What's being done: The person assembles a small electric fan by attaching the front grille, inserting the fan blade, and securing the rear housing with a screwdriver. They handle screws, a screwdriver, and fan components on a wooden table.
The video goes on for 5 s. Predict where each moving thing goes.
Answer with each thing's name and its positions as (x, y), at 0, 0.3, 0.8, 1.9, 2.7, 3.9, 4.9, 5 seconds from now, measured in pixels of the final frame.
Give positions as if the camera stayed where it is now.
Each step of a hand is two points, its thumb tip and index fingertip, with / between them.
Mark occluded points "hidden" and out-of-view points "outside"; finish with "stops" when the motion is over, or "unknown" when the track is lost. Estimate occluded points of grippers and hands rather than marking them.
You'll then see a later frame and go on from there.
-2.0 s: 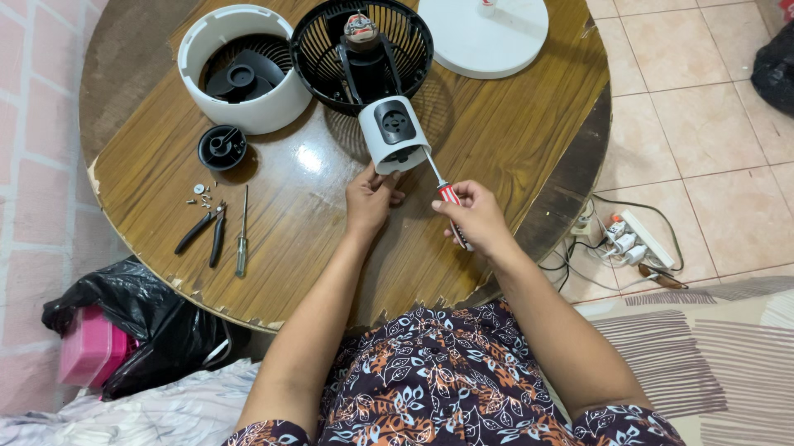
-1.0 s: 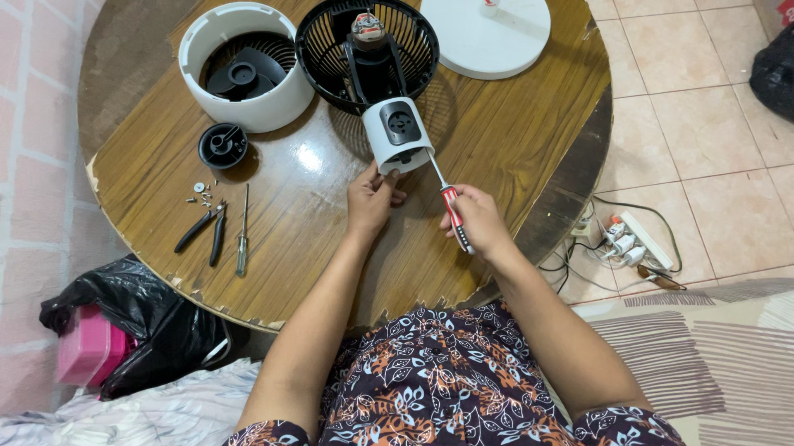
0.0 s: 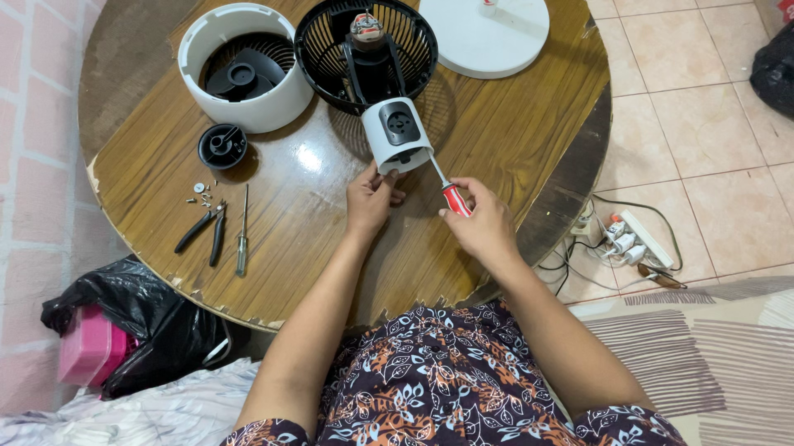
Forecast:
red and white handled screwdriver: (452, 195) (451, 201) (453, 194) (455, 199) (440, 213) (423, 224) (520, 181) (522, 182)
fan motor assembly with black grille and white housing: (377, 78) (380, 79) (379, 79) (382, 79) (384, 83) (372, 103) stops
left hand: (394, 172)/(388, 150) (395, 172)/(387, 149) (395, 171)/(389, 149) (395, 172)/(388, 150) (389, 169)/(392, 159) (365, 184)/(377, 185) (490, 209)/(483, 208) (488, 210)/(481, 208)
right hand: (445, 213)/(456, 184) (456, 195)/(443, 205) (445, 200)/(445, 194) (441, 209)/(454, 183) (439, 229)/(433, 205) (427, 237)/(413, 211) (521, 188)/(533, 172) (524, 188)/(533, 173)

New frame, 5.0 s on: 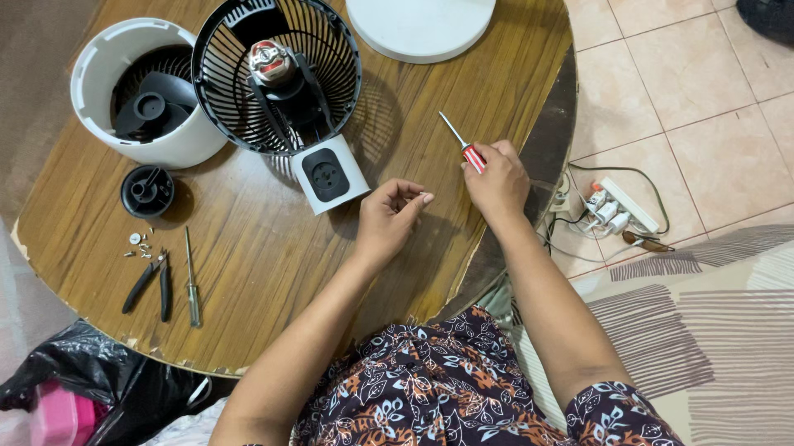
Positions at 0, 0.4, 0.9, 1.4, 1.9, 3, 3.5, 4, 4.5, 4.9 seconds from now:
red and white handled screwdriver: (471, 155) (469, 154) (452, 144) (452, 144) (452, 144) (452, 144) (452, 144) (447, 137) (391, 171) (381, 192)
fan motor assembly with black grille and white housing: (296, 105) (296, 105) (296, 105) (296, 105) (296, 105) (296, 105) (296, 105) (299, 89) (299, 88) (287, 73)
small metal screw: hidden hidden (358, 194) (217, 254) (145, 265) hidden hidden hidden hidden hidden
left hand: (427, 197)/(422, 195) (420, 201)/(421, 193) (354, 208)/(353, 198) (219, 256)/(211, 245) (121, 298)/(113, 290) (198, 240)/(197, 230) (329, 180)/(280, 160) (318, 180)/(313, 179) (313, 183)/(293, 151) (307, 164)/(299, 132)
right hand: (466, 165)/(474, 147) (462, 165)/(478, 139) (372, 196)/(363, 179) (232, 257)/(211, 253) (147, 263)/(148, 253) (238, 211)/(240, 206) (414, 143)/(418, 138) (441, 147)/(453, 139) (391, 185)/(395, 172) (381, 206)/(380, 189)

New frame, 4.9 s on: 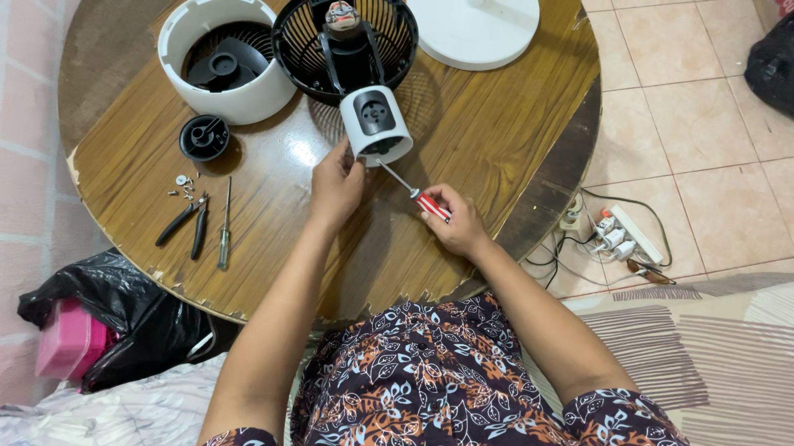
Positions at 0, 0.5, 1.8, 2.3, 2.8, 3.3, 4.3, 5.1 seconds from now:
red and white handled screwdriver: (423, 199) (411, 193) (393, 194) (391, 191) (390, 194) (399, 188) stops
fan motor assembly with black grille and white housing: (355, 68) (359, 56) (356, 56) (351, 53) (347, 59) (349, 57) (346, 58) (341, 59)
left hand: (360, 159)/(359, 125) (365, 154)/(355, 122) (375, 145)/(378, 139) (367, 147)/(372, 138) (371, 148)/(376, 143) (372, 142)/(380, 142) stops
right hand: (425, 213)/(426, 195) (411, 205)/(410, 188) (393, 208)/(391, 210) (389, 207)/(394, 223) (389, 192)/(381, 205) (396, 179)/(384, 195) (404, 182)/(390, 189) (408, 180)/(391, 182)

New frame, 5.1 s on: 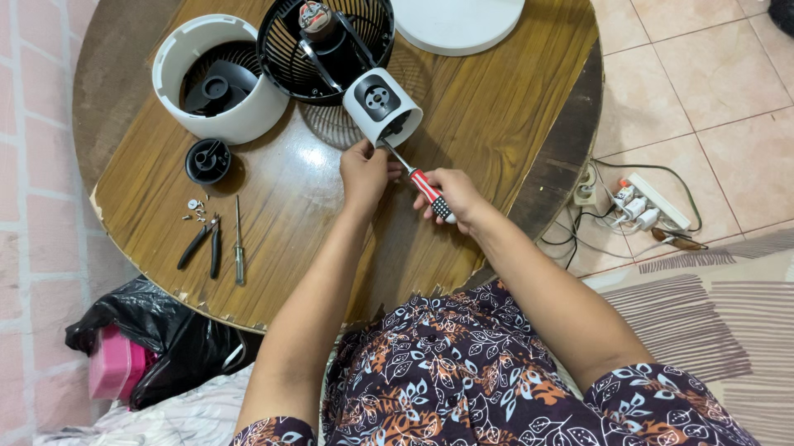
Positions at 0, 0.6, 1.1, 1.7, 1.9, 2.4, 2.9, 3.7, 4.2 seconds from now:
right hand: (431, 175)/(413, 179) (426, 175)/(413, 189) (423, 195)/(423, 167) (424, 187)/(422, 167) (424, 192)/(424, 164) (423, 181)/(415, 174) (427, 183)/(411, 193) (424, 184)/(410, 188) (422, 188)/(425, 175)

